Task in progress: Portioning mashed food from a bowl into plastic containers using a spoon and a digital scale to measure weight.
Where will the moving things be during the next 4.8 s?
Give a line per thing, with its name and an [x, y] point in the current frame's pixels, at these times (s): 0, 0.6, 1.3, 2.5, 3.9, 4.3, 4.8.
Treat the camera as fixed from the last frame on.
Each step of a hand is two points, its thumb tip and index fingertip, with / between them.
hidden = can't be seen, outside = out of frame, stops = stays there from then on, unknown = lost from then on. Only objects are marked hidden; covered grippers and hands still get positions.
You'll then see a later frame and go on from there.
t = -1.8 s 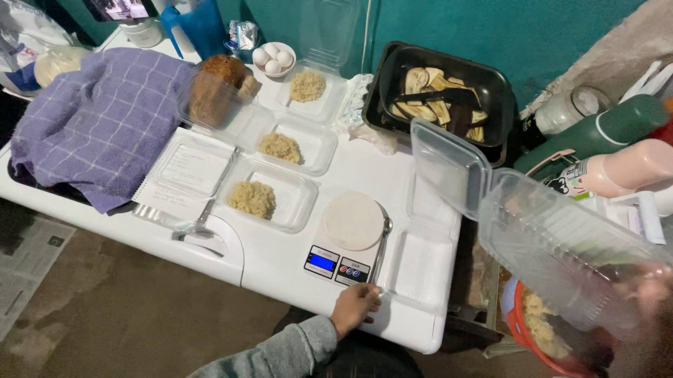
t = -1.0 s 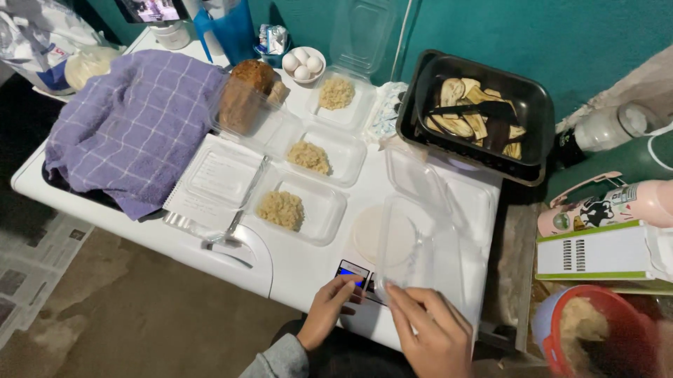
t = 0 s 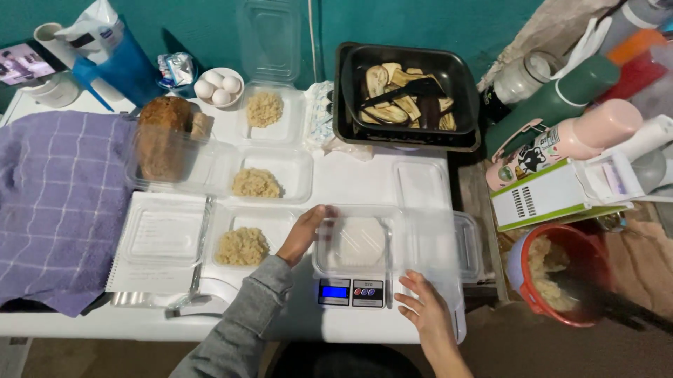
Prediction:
metal spoon with black handle: hidden hidden hidden hidden [619, 316] [581, 303] [576, 314]
left hand: [321, 208]/[335, 211] [319, 203]/[323, 196] [242, 244]/[251, 232] [226, 275]/[235, 265] [407, 287]/[405, 271] [477, 308]/[474, 289] [495, 295]/[491, 275]
right hand: [423, 278]/[408, 273] [398, 282]/[392, 270] [379, 325]/[374, 286] [373, 263]/[357, 281] [557, 318]/[558, 314] [589, 314]/[593, 305] [590, 329]/[586, 326]

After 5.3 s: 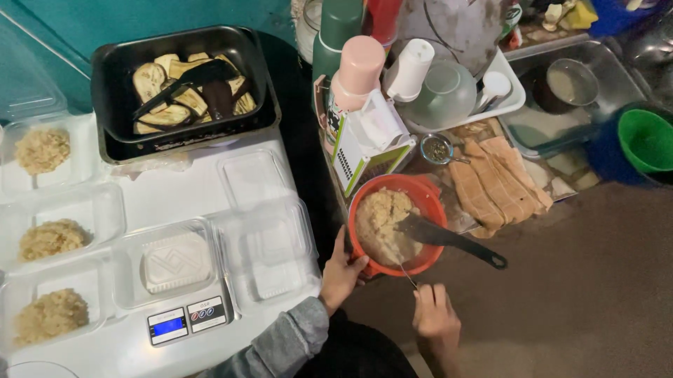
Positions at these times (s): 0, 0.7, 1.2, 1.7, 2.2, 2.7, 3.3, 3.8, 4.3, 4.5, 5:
metal spoon with black handle: [403, 269] [400, 271] [416, 241] [409, 230] [389, 243] [394, 238] [421, 234] [428, 233] [374, 227] [301, 226] [185, 255]
left hand: [366, 258]/[340, 227] [366, 257]/[345, 222] [365, 257]/[341, 220] [367, 262]/[347, 223] [367, 261]/[344, 221] [369, 261]/[346, 225] [362, 271]/[347, 253] [347, 309]/[345, 294] [323, 324]/[327, 311] [296, 344]/[294, 330] [108, 305]/[74, 290]
right hand: [416, 292]/[420, 290] [415, 295]/[420, 293] [425, 259]/[429, 248] [407, 229]/[408, 219] [393, 248]/[393, 237] [401, 246]/[397, 240] [434, 246]/[431, 237] [442, 247]/[441, 235] [394, 239]/[390, 224] [326, 233]/[321, 219] [201, 260]/[202, 248]

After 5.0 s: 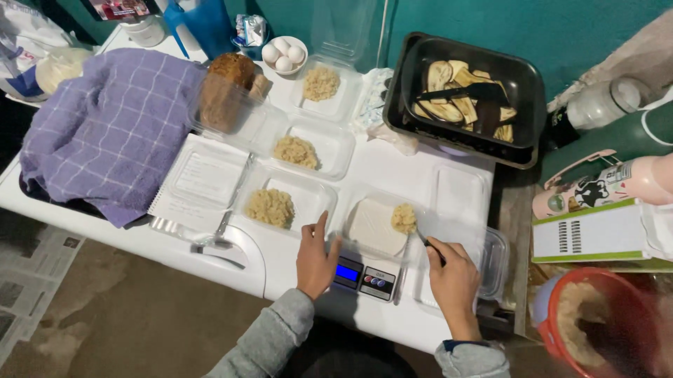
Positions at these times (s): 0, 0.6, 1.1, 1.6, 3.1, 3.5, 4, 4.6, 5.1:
metal spoon with black handle: [421, 236] [407, 229] [398, 235] [407, 236] [665, 362] [637, 342] [602, 330] [580, 328] [630, 340]
left hand: [337, 237]/[323, 211] [338, 238]/[337, 210] [339, 237]/[336, 210] [342, 240]/[337, 213] [546, 365]/[545, 325] [583, 361]/[563, 298] [585, 363]/[567, 301] [587, 366]/[568, 302] [575, 371]/[549, 308]
right hand: [426, 247]/[428, 237] [411, 253]/[412, 240] [408, 256]/[409, 243] [414, 259]/[415, 247] outside/[666, 370] [648, 351]/[651, 344] [611, 332]/[611, 321] [589, 336]/[583, 325] [643, 359]/[640, 347]

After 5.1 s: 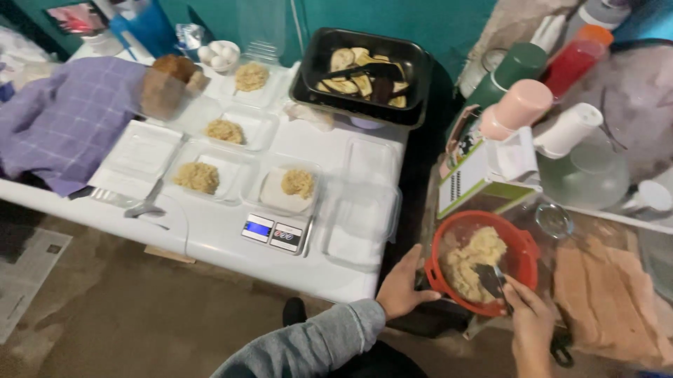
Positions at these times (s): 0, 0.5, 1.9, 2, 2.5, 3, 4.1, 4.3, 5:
metal spoon with black handle: [497, 273] [499, 267] [295, 183] [293, 183] [291, 178] stops
left hand: [436, 295]/[417, 245] [404, 296]/[383, 251] [236, 221]/[239, 225] [227, 207]/[224, 203] [237, 196]/[239, 183] [239, 197]/[241, 185] stops
right hand: [507, 288]/[507, 279] [508, 282]/[509, 273] [299, 191]/[300, 182] [299, 195]/[300, 187] [295, 195]/[297, 188] [293, 192]/[295, 186] [290, 189]/[291, 182] [287, 185]/[289, 179] [291, 187]/[293, 183]

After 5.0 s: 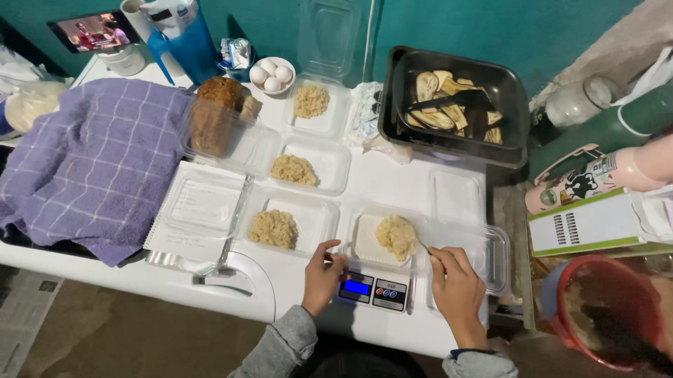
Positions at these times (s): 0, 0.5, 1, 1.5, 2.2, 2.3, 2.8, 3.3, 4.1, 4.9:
metal spoon with black handle: [422, 245] [416, 249] [432, 241] [490, 250] outside outside [621, 322] [598, 324] [607, 331] [588, 330]
left hand: [344, 256]/[341, 244] [344, 256]/[340, 244] [342, 256]/[337, 243] [326, 283]/[328, 274] [474, 358]/[478, 345] [503, 349]/[508, 332] [578, 336]/[570, 297] [570, 339]/[562, 298] [577, 339]/[562, 299] [569, 337]/[558, 297]
right hand: [432, 257]/[431, 251] [426, 259]/[424, 252] [443, 258]/[444, 251] [513, 270]/[499, 260] outside outside [626, 332]/[626, 323] [601, 330]/[601, 320] [621, 343]/[610, 334] [601, 334]/[594, 326]

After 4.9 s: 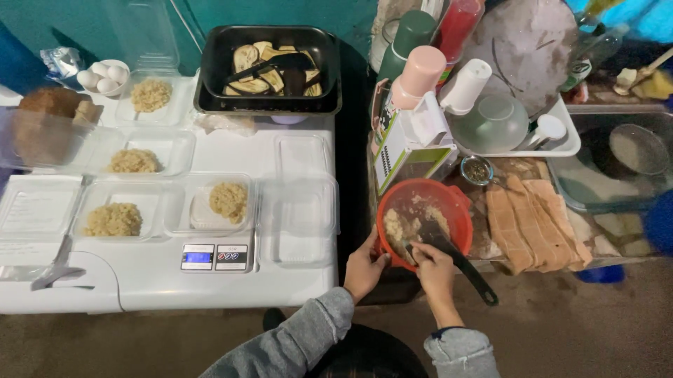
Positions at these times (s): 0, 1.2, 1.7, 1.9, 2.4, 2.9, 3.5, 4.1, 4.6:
metal spoon with black handle: [408, 248] [272, 194] [234, 205] [232, 203] [230, 198] [232, 208] [236, 207] [230, 201] [230, 200]
left hand: [386, 256]/[375, 224] [222, 279]/[230, 275] [191, 269]/[199, 263] [187, 270]/[198, 262] [187, 267]/[198, 258] [189, 276]/[198, 268] [182, 262]/[187, 248] [180, 261]/[182, 247] [178, 255]/[181, 244]
right hand: [416, 247]/[414, 243] [281, 217]/[283, 207] [241, 220]/[243, 212] [240, 218]/[242, 211] [239, 218]/[241, 212] [240, 220]/[241, 213] [243, 217]/[246, 210] [239, 215]/[242, 207] [237, 210]/[241, 202]

